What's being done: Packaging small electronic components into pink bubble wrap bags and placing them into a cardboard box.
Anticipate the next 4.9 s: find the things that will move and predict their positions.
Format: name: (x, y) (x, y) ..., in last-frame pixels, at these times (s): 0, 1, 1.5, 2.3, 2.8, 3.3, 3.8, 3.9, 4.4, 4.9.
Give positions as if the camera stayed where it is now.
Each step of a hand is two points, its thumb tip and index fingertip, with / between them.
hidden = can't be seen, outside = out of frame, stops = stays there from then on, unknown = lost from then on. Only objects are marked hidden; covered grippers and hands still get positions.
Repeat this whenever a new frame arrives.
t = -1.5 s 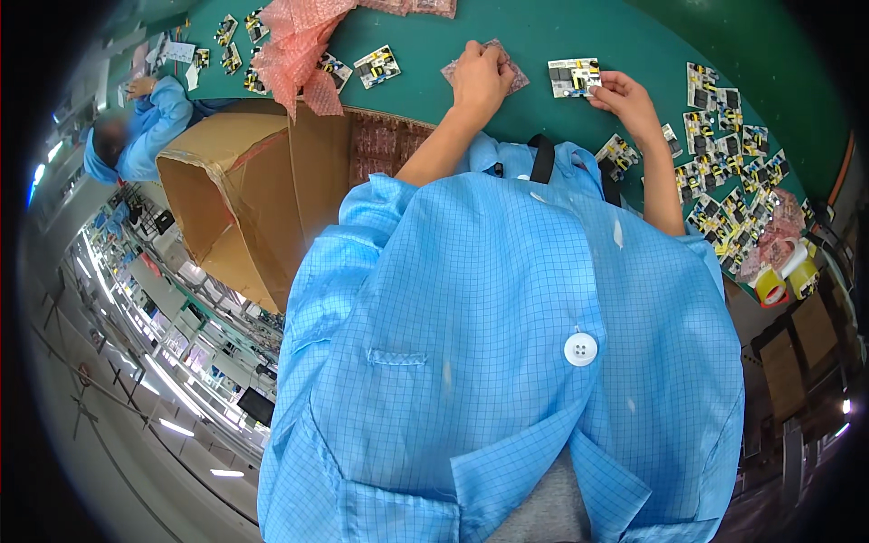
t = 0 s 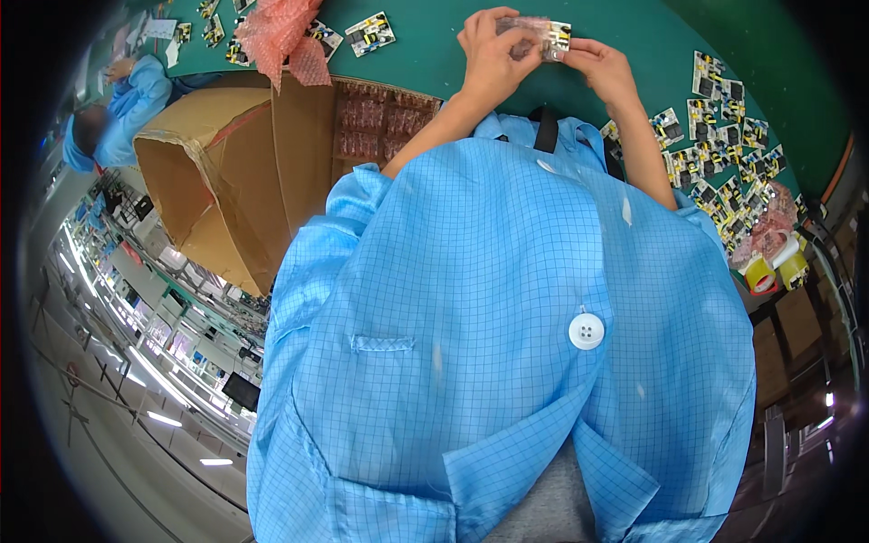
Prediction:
small circuit board: (546, 39) (547, 36) (543, 37) (518, 21) outside stops
pink bubble wrap bag: (523, 38) (532, 37) (538, 39) (513, 26) outside stops
small circuit board: hidden hidden hidden hidden hidden outside (599, 59) (584, 61) (567, 59) (542, 52)
pink bubble wrap bag: hidden hidden hidden hidden outside outside (495, 47) (487, 47) stops
left hand: (535, 45)/(533, 33) (540, 44)/(536, 34) (512, 10)/outside (496, 15)/(483, 6) outside outside (517, 73)/(514, 69) (511, 70)/(509, 65) (509, 58)/(507, 52) (511, 61)/(507, 53)
right hand: (558, 57)/(561, 46) (557, 55)/(562, 43) (558, 49)/(559, 39) (537, 14)/(545, 17) outside outside (611, 56)/(620, 54) (602, 66)/(604, 61) (578, 79)/(580, 63) (556, 70)/(559, 55)

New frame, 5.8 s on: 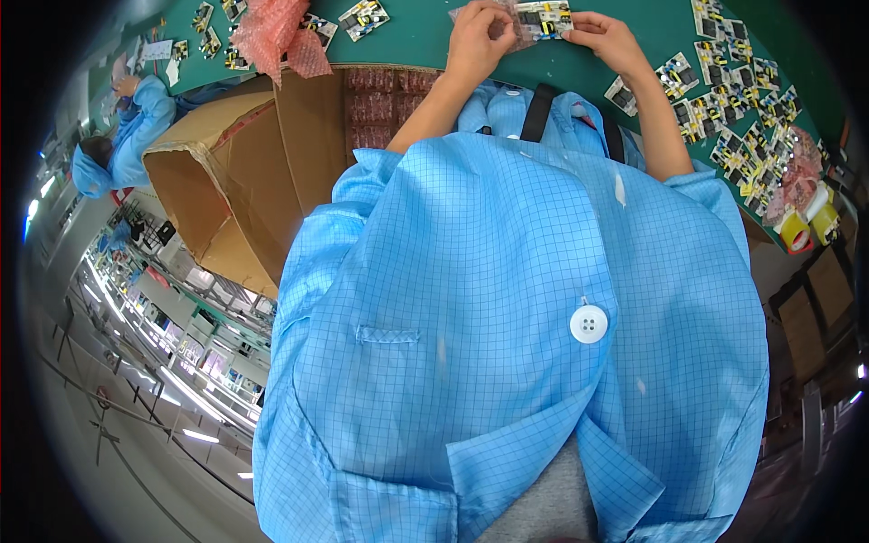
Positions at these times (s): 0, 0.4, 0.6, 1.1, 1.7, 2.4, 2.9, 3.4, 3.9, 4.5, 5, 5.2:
small circuit board: (545, 20) (553, 22) (549, 29) (545, 29) (528, 23) (542, 0) outside outside outside hidden hidden hidden
pink bubble wrap bag: (492, 24) (509, 27) (510, 32) (513, 31) (514, 25) (538, 4) outside outside stops
small circuit board: hidden hidden hidden hidden hidden hidden hidden hidden (688, 13) (570, 29) (560, 12) (546, 18)
pink bubble wrap bag: hidden hidden hidden hidden hidden hidden hidden outside outside (494, 17) (492, 16) (487, 14)
left hand: (509, 25)/(505, 19) (518, 32)/(514, 26) (522, 33)/(519, 25) (521, 33)/(520, 24) (526, 25)/(516, 14) outside outside outside outside (508, 40)/(510, 27) (514, 22)/(509, 15) (511, 21)/(504, 16)
right hand: (569, 35)/(570, 20) (570, 37)/(569, 26) (569, 40)/(570, 29) (555, 35)/(558, 25) (547, 25)/(544, 22) (558, 7)/outside outside outside (672, 6)/outside (591, 27)/(594, 23) (577, 26)/(582, 14) (565, 30)/(568, 20)

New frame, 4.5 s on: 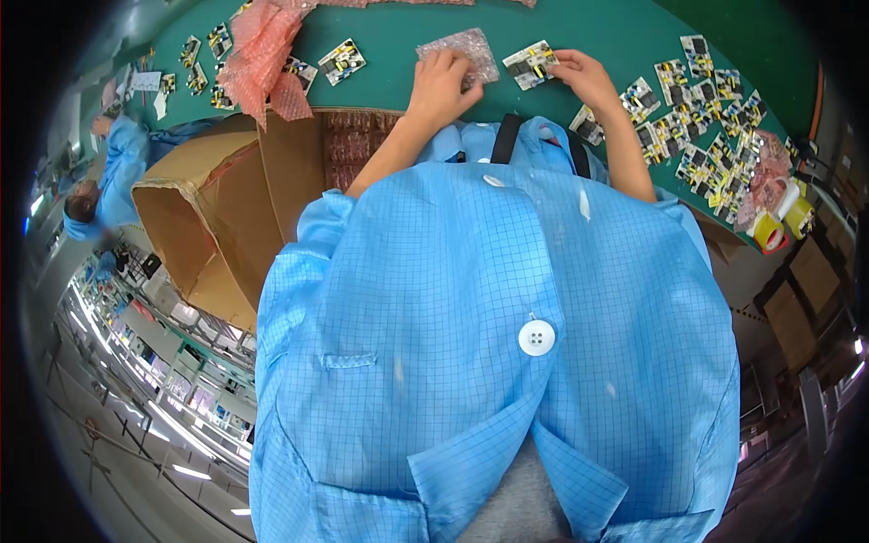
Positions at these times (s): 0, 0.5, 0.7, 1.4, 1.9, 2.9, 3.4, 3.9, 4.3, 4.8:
small circuit board: (531, 64) (521, 49) (507, 56) (512, 60) (506, 59) (499, 60) (502, 58) (502, 61) (501, 53) (501, 49)
pink bubble wrap bag: (459, 58) (457, 57) (452, 57) (485, 60) (483, 59) (474, 62) (476, 62) (488, 63) (488, 54) (496, 49)
left hand: (473, 81)/(473, 68) (478, 61)/(473, 55) (474, 61)/(468, 56) (493, 67)/(491, 60) (501, 57)/(500, 50) (485, 65)/(483, 59) (487, 68)/(483, 59) (488, 62)/(485, 54) (494, 54)/(489, 42) (439, 17)/(448, 13)
right hand: (550, 60)/(554, 55) (536, 61)/(541, 49) (525, 67)/(529, 55) (528, 70)/(533, 65) (519, 72)/(525, 65) (514, 68)/(518, 63) (517, 66)/(521, 61) (517, 72)/(522, 63) (514, 62)/(518, 54) (536, 59)/(529, 46)

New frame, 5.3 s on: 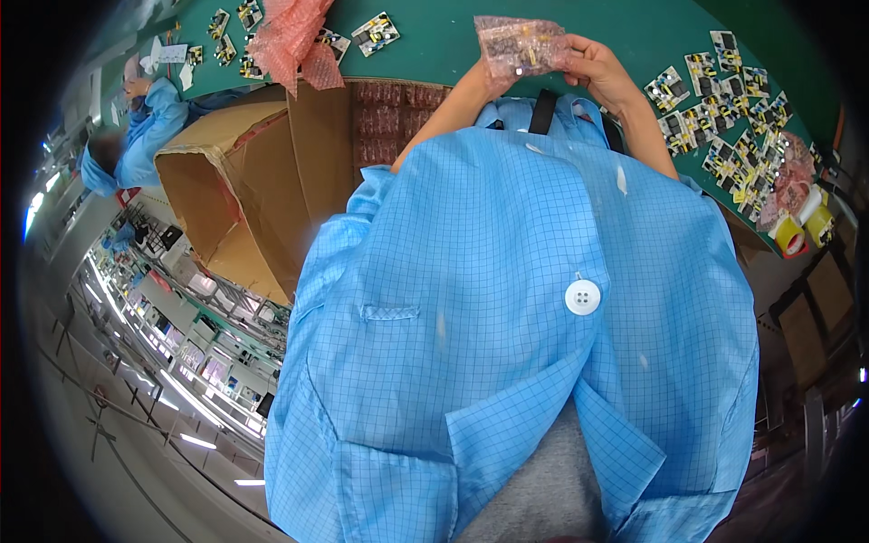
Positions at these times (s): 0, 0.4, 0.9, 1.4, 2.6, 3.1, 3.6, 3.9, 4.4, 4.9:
small circuit board: (525, 46) (538, 31) outside outside stops
pink bubble wrap bag: (520, 46) (531, 32) outside outside stops
small circuit board: hidden hidden hidden hidden (614, 27) (544, 30) (556, 34) (568, 36) (557, 28) (536, 38)
pink bubble wrap bag: hidden hidden hidden hidden outside (470, 20) (475, 16) outside (482, 25) (481, 22)
left hand: (540, 40)/(551, 32) (529, 17)/(546, 12) (361, 17)/(351, 14) (310, 11)/(301, 19) outside (483, 40)/(485, 24) (474, 8)/outside (491, 11)/(483, 1) (507, 31)/(502, 26) (504, 29)/(500, 25)
right hand: (557, 60)/(544, 46) (560, 29)/(552, 19) outside outside (607, 38)/(624, 7) (546, 58)/(572, 26) (557, 51)/(577, 37) (574, 51)/(582, 42) (566, 46)/(578, 31) (549, 55)/(558, 38)

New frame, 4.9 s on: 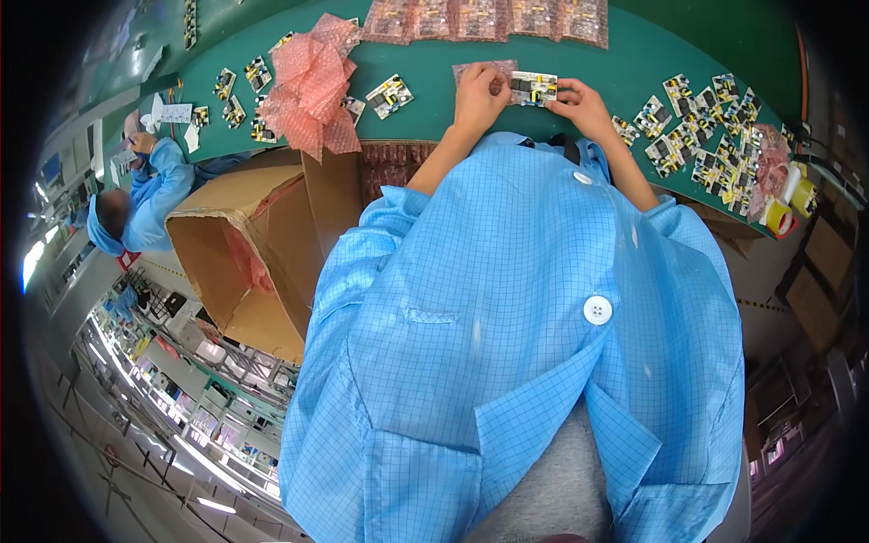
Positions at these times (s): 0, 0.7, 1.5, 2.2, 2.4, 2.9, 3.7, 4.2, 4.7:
small circuit board: (534, 90) (535, 91) (538, 83) (531, 85) (533, 78) (517, 78) (508, 94) (515, 83) (507, 82)
pink bubble wrap bag: (485, 80) (509, 85) (513, 73) (514, 79) (519, 73) (511, 76) (500, 93) (509, 81) (501, 82)
left hand: (505, 85)/(502, 82) (517, 87)/(516, 82) (524, 88)/(523, 82) (520, 85)/(518, 76) (525, 86)/(523, 78) (478, 61)/(476, 47) (522, 98)/(524, 78) (503, 92)/(525, 83) (514, 91)/(521, 80)
right hand: (548, 104)/(552, 86) (546, 101)/(551, 88) (543, 93)/(550, 88) (540, 91)/(548, 85) (539, 89)/(546, 83) (542, 93)/(539, 80) (543, 107)/(529, 91) (550, 96)/(534, 81) (539, 98)/(533, 79)

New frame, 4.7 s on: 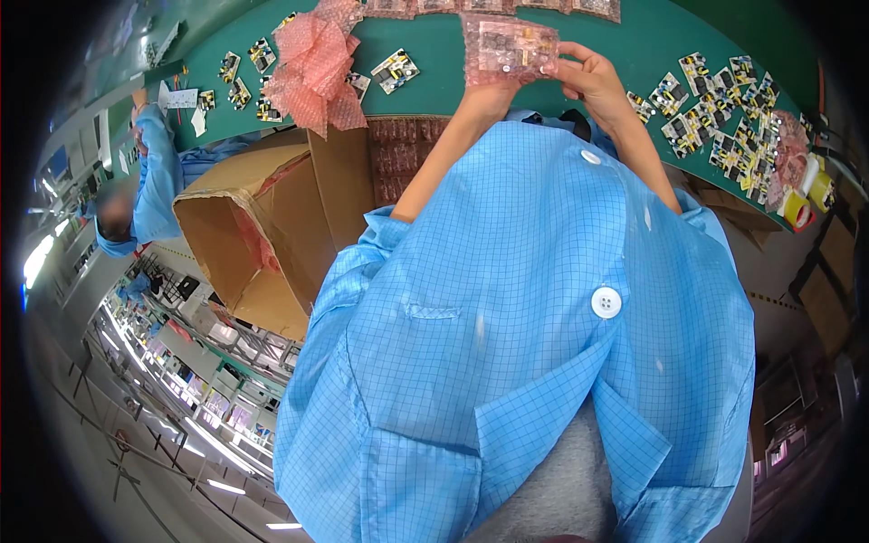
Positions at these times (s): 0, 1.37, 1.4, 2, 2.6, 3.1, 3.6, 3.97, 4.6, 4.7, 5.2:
small circuit board: (516, 50) (460, 38) (452, 39) stops
pink bubble wrap bag: (509, 50) (460, 38) (452, 39) stops
small circuit board: hidden hidden hidden outside (569, 33) (592, 80) (588, 85) (594, 69) (582, 72) (580, 73) (570, 75)
pink bubble wrap bag: hidden hidden hidden (335, 50) (510, 51) (519, 59) (520, 64) (529, 49) (520, 60) stops
left hand: (524, 61)/(532, 50) (393, 48)/(369, 32) (381, 47)/(353, 29) (352, 50)/(334, 46) (511, 79)/(515, 71) (536, 83)/(542, 69) (535, 59)/(531, 38) (540, 75)/(539, 62) stops
right hand: (551, 68)/(544, 49) (470, 34)/(464, 24) (462, 30)/(456, 20) outside (577, 52)/(581, 26) (597, 92)/(611, 73) (595, 97)/(606, 81) (600, 86)/(615, 75) (593, 89)/(605, 67) (591, 90)/(601, 67) (583, 89)/(590, 66)

